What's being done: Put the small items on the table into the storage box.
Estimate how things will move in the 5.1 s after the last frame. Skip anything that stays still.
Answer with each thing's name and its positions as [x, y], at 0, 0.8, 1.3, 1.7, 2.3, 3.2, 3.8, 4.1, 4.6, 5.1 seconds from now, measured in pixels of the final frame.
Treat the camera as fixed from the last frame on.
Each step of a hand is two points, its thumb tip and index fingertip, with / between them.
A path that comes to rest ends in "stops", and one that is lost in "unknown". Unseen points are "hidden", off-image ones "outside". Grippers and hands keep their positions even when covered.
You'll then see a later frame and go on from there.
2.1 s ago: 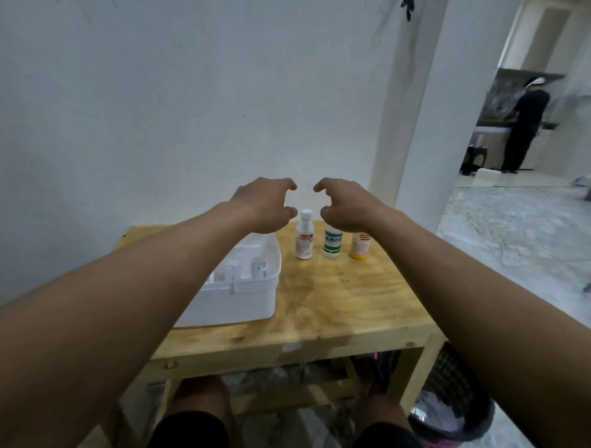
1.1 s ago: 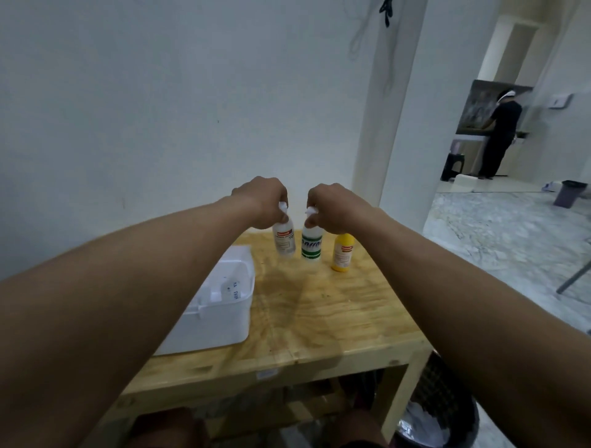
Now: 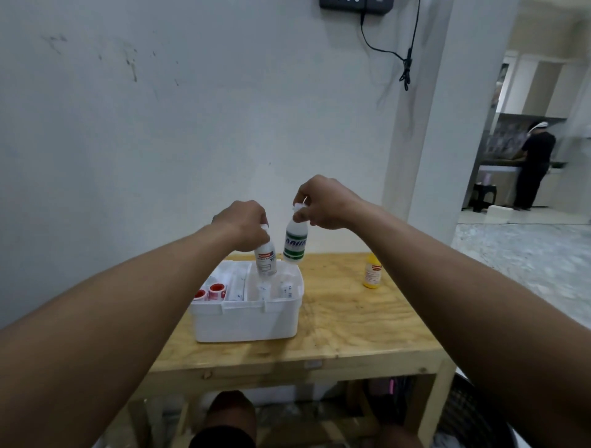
white bottle with red label: [265, 253] [261, 279] [258, 280] [258, 275] stops
white bottle with green label: [295, 236] [283, 276] stops
yellow bottle with white cap: [373, 271] [373, 271] [373, 271] [373, 271] [373, 271] [345, 253] [281, 253] [271, 267] [272, 287] [270, 284]
left hand: [267, 235]/[265, 224] [268, 268]/[265, 255] [265, 269]/[259, 255] [262, 252]/[262, 243] [271, 307]/[246, 276] [270, 299]/[248, 269] [269, 304]/[249, 273] [269, 305]/[249, 272] [269, 304]/[250, 273] [258, 261]/[248, 231]
right hand: [294, 216]/[296, 206] [278, 261]/[278, 249] [279, 266]/[278, 254] [287, 246]/[291, 244] [362, 253]/[361, 237] [344, 231]/[340, 224] [281, 229]/[279, 221] [271, 247]/[265, 237] [269, 278]/[267, 266] [273, 237]/[278, 241]

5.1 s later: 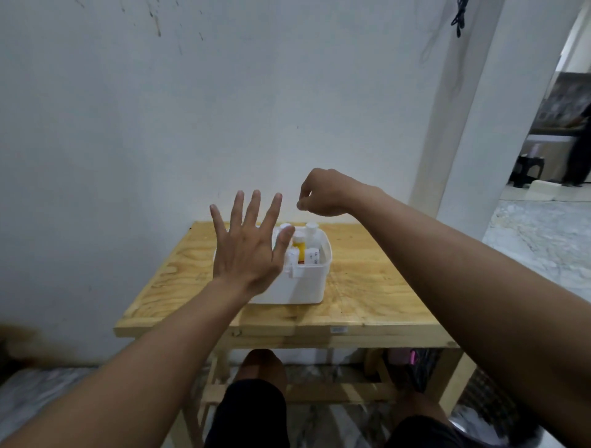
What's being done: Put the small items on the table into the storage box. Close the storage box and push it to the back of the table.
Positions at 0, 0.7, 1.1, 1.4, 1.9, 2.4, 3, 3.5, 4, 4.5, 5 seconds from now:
white first aid storage box with clear lid: [279, 271] [274, 271] [275, 271] [274, 268] [274, 264] [274, 266] [273, 267] [275, 268] [273, 268] [281, 259] [315, 223]
left hand: [287, 225]/[276, 195] [233, 228]/[236, 236] [236, 211]/[237, 217] [221, 165]/[230, 188] [218, 179]/[225, 197] [229, 230]/[232, 225] [251, 236]/[245, 229] [268, 284]/[244, 230] [264, 286]/[241, 231] [270, 281]/[234, 222] [306, 239]/[274, 192]
right hand: [302, 202]/[306, 207] [322, 224]/[322, 230] [309, 202]/[319, 212] [321, 155]/[322, 182] [327, 171]/[324, 194] [311, 239]/[316, 222] [286, 244]/[317, 223] [284, 280]/[312, 226] [288, 285]/[312, 228] [308, 283]/[328, 231] [335, 240]/[346, 207]

